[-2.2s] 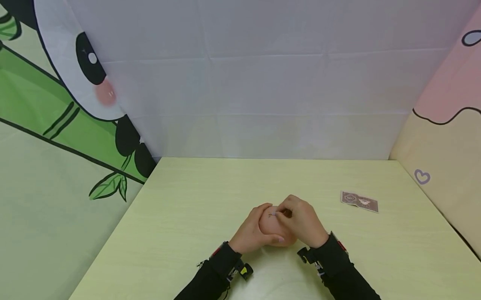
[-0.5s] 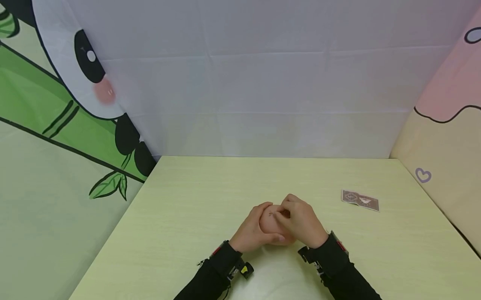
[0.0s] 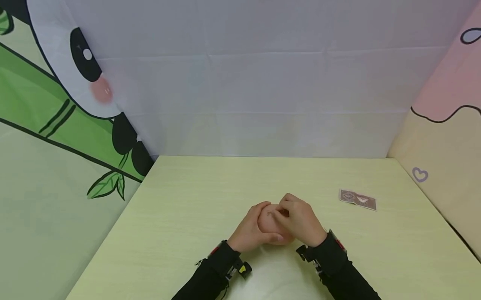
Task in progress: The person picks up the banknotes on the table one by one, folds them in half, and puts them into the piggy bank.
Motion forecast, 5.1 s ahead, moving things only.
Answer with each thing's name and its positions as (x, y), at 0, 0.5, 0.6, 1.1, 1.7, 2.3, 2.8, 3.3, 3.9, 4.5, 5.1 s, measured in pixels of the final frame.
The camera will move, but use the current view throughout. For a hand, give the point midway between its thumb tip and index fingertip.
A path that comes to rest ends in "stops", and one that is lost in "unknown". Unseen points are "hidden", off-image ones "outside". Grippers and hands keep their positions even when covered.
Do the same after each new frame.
purple-brown paper banknote: (358, 199) (358, 199) (358, 199) (358, 199) (358, 199) (358, 199) (358, 199) (359, 198) (360, 200) (357, 200) (349, 192)
right hand: (268, 214) (272, 198) (279, 193) (323, 179) (351, 180) (360, 195) (362, 197) (362, 196) (365, 198) (360, 195) (351, 187)

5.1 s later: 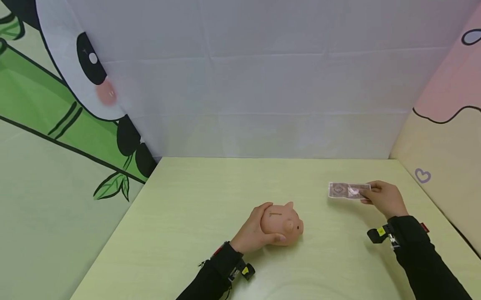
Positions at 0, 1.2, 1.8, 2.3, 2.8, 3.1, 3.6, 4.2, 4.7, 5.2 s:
purple-brown paper banknote: (349, 191) (297, 188) (274, 193) (269, 194) (270, 192) (271, 190) (274, 190) (280, 186) (277, 186) (276, 184)
left hand: (270, 217) (261, 200) (257, 193) (251, 191) (246, 190) (246, 190) (254, 194) (263, 193) (265, 193) (268, 194)
right hand: (354, 187) (301, 185) (282, 190) (279, 192) (283, 190) (283, 190) (280, 190) (274, 191) (269, 191) (268, 193)

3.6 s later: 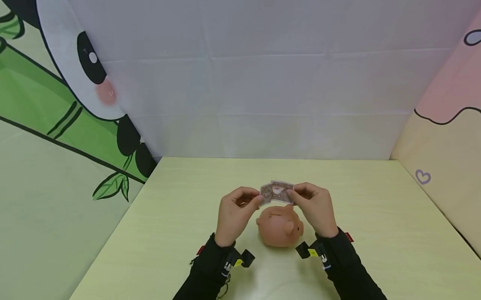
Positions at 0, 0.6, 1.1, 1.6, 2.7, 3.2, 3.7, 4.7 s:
left hand: (255, 195) (264, 194) (265, 194) (269, 195) (272, 197) (259, 182) (267, 193) (260, 187)
right hand: (281, 191) (274, 191) (270, 192) (268, 194) (269, 192) (275, 189) stops

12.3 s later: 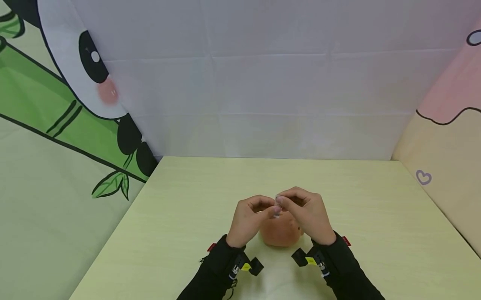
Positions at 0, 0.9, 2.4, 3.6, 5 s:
left hand: (272, 206) (265, 212) (269, 217) (268, 218) (265, 222)
right hand: (271, 199) (268, 202) (268, 210) (267, 215) (264, 222)

